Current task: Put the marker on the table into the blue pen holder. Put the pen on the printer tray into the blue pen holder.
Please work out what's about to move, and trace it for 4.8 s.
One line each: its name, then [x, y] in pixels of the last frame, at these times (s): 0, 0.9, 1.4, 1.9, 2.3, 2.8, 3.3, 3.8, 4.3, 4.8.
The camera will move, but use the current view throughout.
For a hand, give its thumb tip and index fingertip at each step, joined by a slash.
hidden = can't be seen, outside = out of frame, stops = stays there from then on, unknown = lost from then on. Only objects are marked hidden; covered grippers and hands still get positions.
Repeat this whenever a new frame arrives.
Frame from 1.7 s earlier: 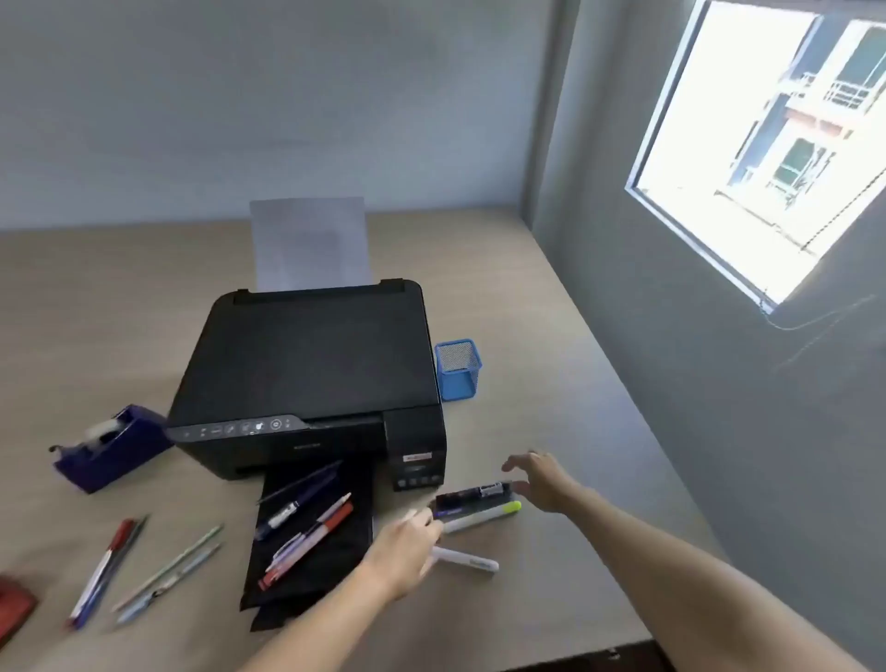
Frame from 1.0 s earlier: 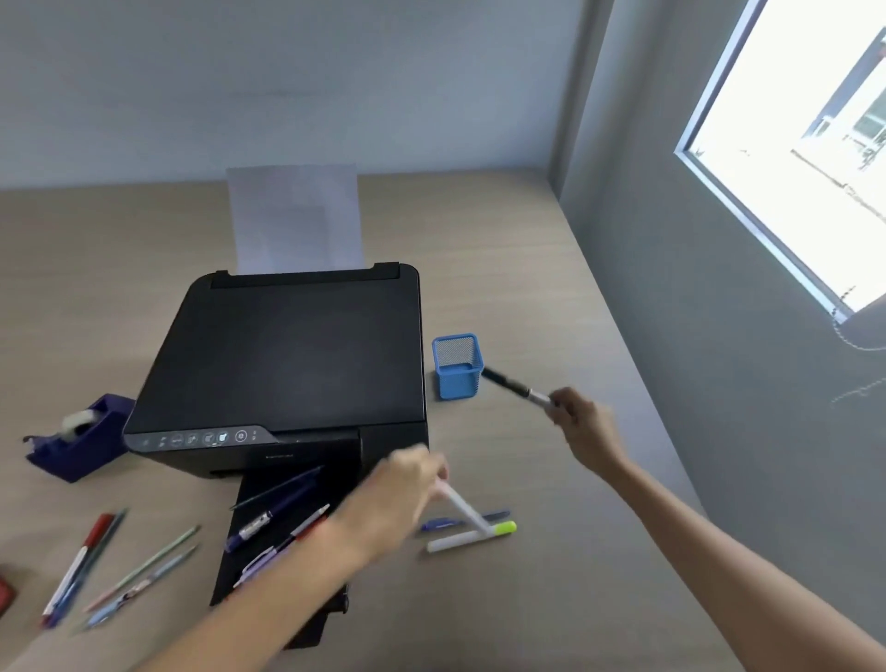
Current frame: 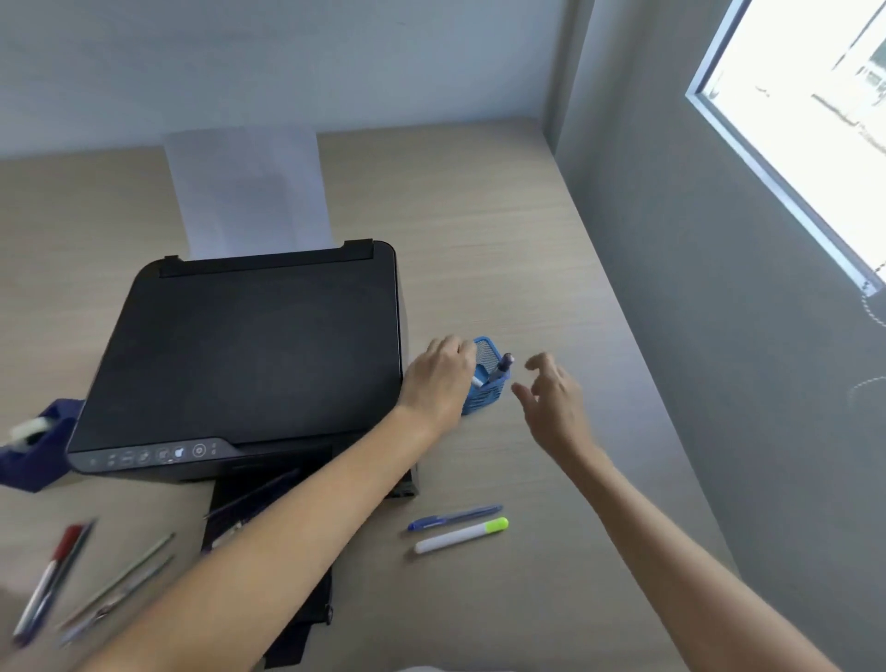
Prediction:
white marker: [476, 380] [455, 369] hidden hidden hidden hidden hidden hidden hidden hidden
white highlighter with yellow-green cap: [461, 535] [449, 378] [476, 373] [459, 371] [459, 371] [459, 371] [459, 371] [459, 371] hidden hidden
blue ballpoint pen: [454, 518] [516, 377] [504, 376] hidden hidden hidden hidden hidden hidden hidden
blue marker and blue pen bunch: [246, 513] [246, 513] [246, 513] [246, 513] [246, 513] [244, 513] [253, 512] [247, 473] [460, 350] [471, 363]
red pen and purple pen bunch: [266, 555] [266, 555] [266, 555] [266, 555] [266, 576] [277, 545] [323, 565] [500, 348] [492, 355] [492, 363]
left hand: [458, 383]/[465, 360] [422, 385]/[417, 398] [448, 381]/[458, 373] [222, 510]/[231, 505] [205, 532]/[208, 498] [214, 524]/[213, 517] [207, 600]/[207, 574] [201, 509]/[164, 534] [414, 373]/[428, 375] [462, 373]/[447, 359]
right hand: [515, 389]/[526, 372] [551, 380]/[555, 384] [512, 381]/[504, 374] [352, 576]/[357, 573] [293, 566]/[279, 548] [336, 561]/[297, 526] [346, 567]/[351, 558] [523, 374]/[538, 385] [507, 359]/[513, 342] [499, 348]/[506, 331]

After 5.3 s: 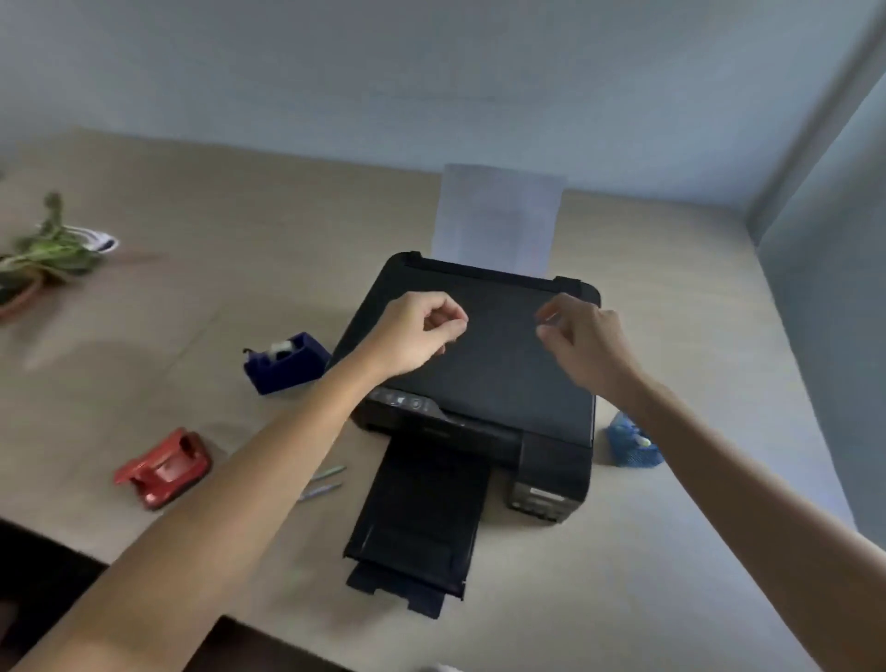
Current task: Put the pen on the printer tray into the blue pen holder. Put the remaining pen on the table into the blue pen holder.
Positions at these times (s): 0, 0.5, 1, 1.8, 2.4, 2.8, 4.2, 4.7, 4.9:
red-capped marker and blue pen bunch: [254, 465] [254, 465] [243, 452] [245, 370] [628, 363] [633, 398] [628, 380] stops
pastel green and light blue pen bunch: [321, 484] [321, 484] [293, 507] [319, 383] [746, 384] [672, 395] [654, 363] stops
blue mesh pen holder: [633, 442] [633, 442] [633, 442] [633, 442] [633, 442] [633, 442] [636, 391] [634, 383] [634, 383]
left hand: [462, 326]/[464, 328] [230, 463]/[239, 465] [225, 451]/[233, 446] [246, 371]/[258, 370] [636, 364]/[647, 357] [650, 402]/[645, 397] [611, 351]/[641, 372] [539, 282]/[565, 288] [343, 335]/[365, 344]
right hand: [549, 326]/[542, 324] [309, 483]/[301, 489] [315, 530]/[303, 513] [330, 406]/[324, 410] [723, 384]/[721, 376] [663, 392]/[667, 397] [674, 368]/[638, 381] [627, 267]/[614, 282] [448, 277]/[446, 270]

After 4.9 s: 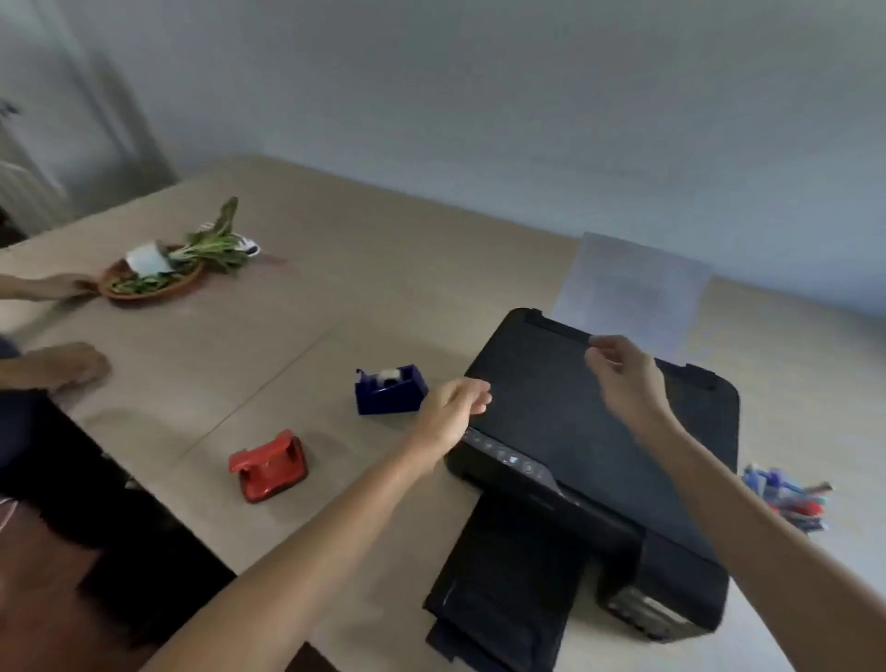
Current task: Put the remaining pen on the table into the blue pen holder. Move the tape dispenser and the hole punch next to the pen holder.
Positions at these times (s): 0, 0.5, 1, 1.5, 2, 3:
dark blue tape dispenser: [390, 391] [380, 392] [383, 403] [449, 320] [878, 406] [820, 562]
red hole punch: [269, 466] [269, 470] [267, 471] [388, 408] [777, 560] [738, 567]
left hand: [479, 385]/[495, 397] [255, 472]/[259, 446] [258, 470]/[260, 451] [381, 406]/[385, 387] [821, 567]/[794, 539] [766, 585]/[748, 539]
right hand: [591, 349]/[587, 340] [380, 398]/[387, 373] [367, 406]/[384, 393] [446, 320]/[474, 319] outside [827, 572]/[879, 592]

